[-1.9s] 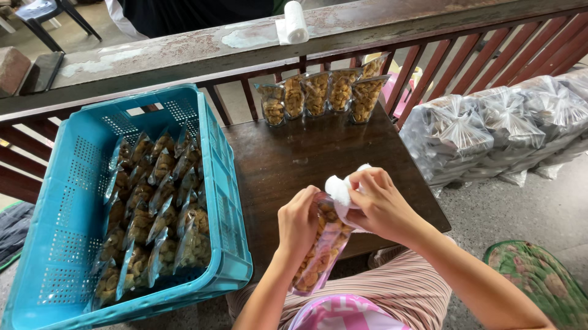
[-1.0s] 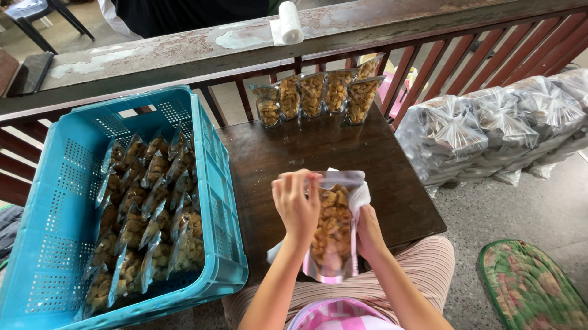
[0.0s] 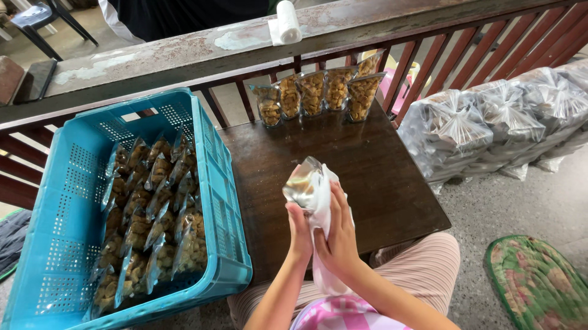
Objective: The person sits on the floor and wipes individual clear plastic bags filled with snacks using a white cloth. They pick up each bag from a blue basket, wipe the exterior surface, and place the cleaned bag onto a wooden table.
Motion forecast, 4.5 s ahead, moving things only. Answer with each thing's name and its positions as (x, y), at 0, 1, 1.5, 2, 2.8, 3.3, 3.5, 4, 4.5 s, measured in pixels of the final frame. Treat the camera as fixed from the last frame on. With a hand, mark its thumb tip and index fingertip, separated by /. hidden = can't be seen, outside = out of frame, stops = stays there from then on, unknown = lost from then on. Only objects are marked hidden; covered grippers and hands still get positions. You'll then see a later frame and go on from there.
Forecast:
white cloth: (322, 220) (325, 213) (342, 236) (331, 241) (314, 192) (337, 219) (342, 228) (373, 203) (363, 177)
clear snack bag: (308, 197) (298, 190) (312, 179) (319, 177) (309, 171) (310, 170) (312, 164) (354, 146) (345, 111)
left hand: (291, 214)/(305, 179) (286, 199)/(301, 182) (266, 174)/(302, 146) (287, 172)/(316, 160) (287, 189)/(315, 167) (300, 182)/(314, 163) (291, 161)/(304, 146) (354, 115)/(353, 116) (357, 101)/(342, 93)
right hand: (317, 222)/(331, 190) (318, 220)/(333, 185) (360, 212)/(346, 205) (340, 248)/(330, 221) (313, 205)/(332, 168) (320, 196)/(343, 154) (335, 215)/(357, 179) (370, 147)/(369, 138) (365, 110)/(372, 103)

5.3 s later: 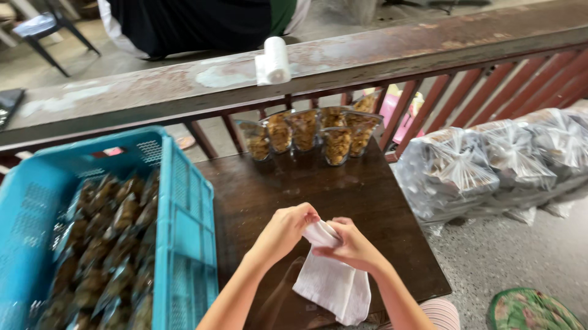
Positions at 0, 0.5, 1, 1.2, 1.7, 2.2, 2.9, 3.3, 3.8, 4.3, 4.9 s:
white cloth: (333, 275) (247, 298) (223, 296) (225, 311) (330, 284) (365, 308) (312, 309) (329, 314) (351, 302) outside (338, 326)
clear snack bag: hidden hidden (168, 262) (145, 275) outside outside outside outside outside outside outside
left hand: (315, 218)/(315, 215) (168, 266)/(158, 268) (155, 251)/(153, 245) (127, 241)/(123, 243) (215, 265)/(225, 252) (303, 296)/(303, 291) (302, 304)/(313, 302) (300, 299)/(311, 303) (301, 309)/(306, 303) (300, 307)/(303, 306) (284, 283)/(288, 290)
right hand: (319, 254)/(322, 237) (260, 251)/(238, 252) (236, 257)/(217, 251) (229, 275)/(224, 256) (323, 280)/(316, 267) (365, 322)/(362, 304) outside/(303, 316) outside/(321, 308) (352, 303)/(347, 284) (339, 320)/(328, 306) (343, 304)/(344, 295)

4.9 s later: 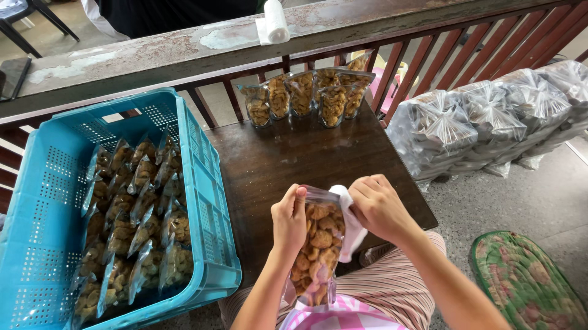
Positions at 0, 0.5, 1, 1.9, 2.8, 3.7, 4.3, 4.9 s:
white cloth: (350, 223) (351, 205) (319, 177) (326, 206) (312, 213) (333, 187) (328, 170) (273, 170)
clear snack bag: (317, 246) (326, 213) (320, 233) (288, 178) (306, 166) (322, 146) (308, 108) (305, 108)
left hand: (304, 188)/(307, 196) (323, 167)/(304, 161) (318, 221)/(321, 174) (267, 187)/(278, 177) (277, 177)/(306, 157) (319, 122)/(320, 117) (315, 93)/(304, 94) (239, 133)/(236, 136)
right hand: (353, 206)/(354, 198) (348, 206)/(342, 192) (324, 202)/(323, 164) (300, 244)/(331, 195) (313, 211)/(312, 179) (323, 147)/(331, 126) (339, 120)/(339, 115) (293, 162)/(285, 157)

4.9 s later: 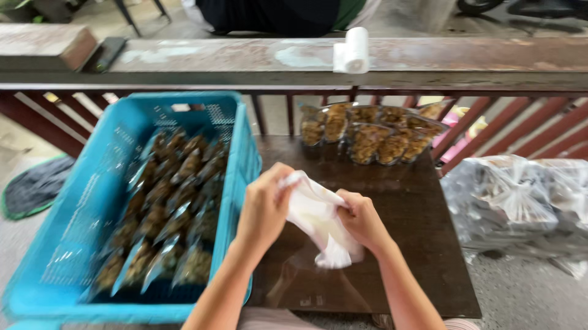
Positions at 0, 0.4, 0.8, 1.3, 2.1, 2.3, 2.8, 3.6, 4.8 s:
white cloth: (319, 218) (297, 222) (291, 225) (300, 228) (442, 300) (370, 276) (358, 280) (388, 293) (414, 259)
clear snack bag: hidden hidden (229, 181) (186, 136) (340, 325) outside outside outside (358, 292)
left hand: (298, 177)/(293, 178) (207, 158)/(200, 156) (234, 163)/(229, 158) (194, 138)/(179, 139) (360, 271)/(357, 265) (363, 283)/(363, 273) (350, 274)/(357, 275) (348, 265)/(352, 269) (361, 239)/(351, 228)
right hand: (341, 211)/(334, 202) (337, 191)/(308, 184) (324, 203)/(301, 195) (320, 215)/(299, 203) (428, 301)/(432, 279) (371, 302)/(381, 281) (366, 301)/(362, 281) (399, 293)/(394, 277) (407, 259)/(399, 249)

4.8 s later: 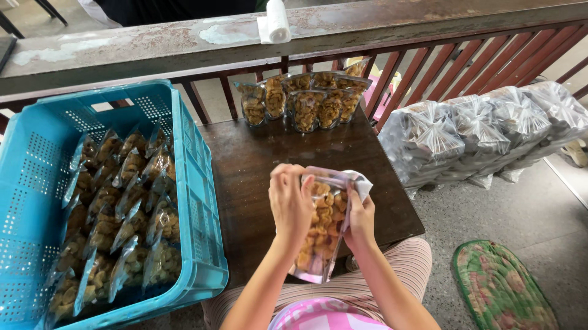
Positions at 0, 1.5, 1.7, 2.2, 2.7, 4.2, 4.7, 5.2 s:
white cloth: (359, 186) (309, 188) (310, 186) (316, 202) (318, 215) (315, 171) (305, 172) (200, 195)
clear snack bag: (321, 225) (296, 197) (301, 214) (295, 178) (285, 174) (290, 123) (281, 117) (281, 117)
left hand: (311, 176)/(300, 170) (257, 193)/(309, 173) (274, 204)/(309, 176) (277, 194)/(313, 177) (255, 162)/(273, 153) (284, 103)/(281, 96) (310, 142)/(305, 139) (199, 152)/(183, 160)
right hand: (354, 187)/(346, 182) (290, 225)/(290, 190) (298, 208)/(302, 173) (301, 221)/(323, 186) (328, 218)/(323, 200) (299, 115)/(304, 97) (312, 144)/(300, 143) (234, 170)/(233, 172)

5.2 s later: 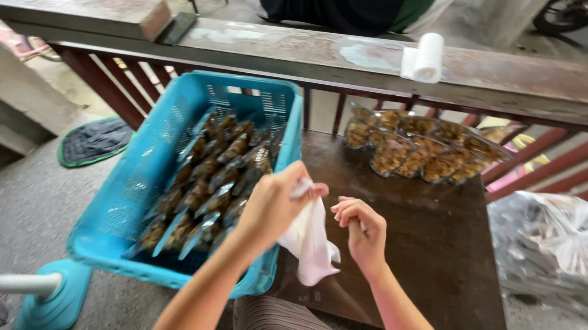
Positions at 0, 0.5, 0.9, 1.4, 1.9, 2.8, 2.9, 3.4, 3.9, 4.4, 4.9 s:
white cloth: (309, 234) (335, 205) (361, 203) (376, 238) (434, 320) (393, 306) (400, 307) (393, 276) (358, 279) (364, 294) (357, 282)
clear snack bag: hidden (267, 144) (267, 147) (302, 206) outside outside outside (341, 328) (337, 329) (318, 311) (314, 299)
left hand: (325, 191)/(305, 190) (272, 110)/(266, 116) (262, 129)/(263, 133) (298, 182)/(284, 173) (376, 271)/(373, 272) (364, 284)/(381, 284) (357, 281)/(369, 283) (343, 258)/(347, 265) (357, 281)/(355, 273) (330, 254)/(328, 256) (320, 239)/(319, 248)
right hand: (342, 212)/(341, 215) (363, 176)/(355, 172) (334, 191)/(347, 179) (336, 223)/(353, 207) (435, 322)/(446, 293) (388, 307)/(385, 292) (395, 304)/(401, 293) (389, 294)/(397, 282) (364, 292)/(359, 258) (369, 292)/(370, 276) (368, 281)/(366, 271)

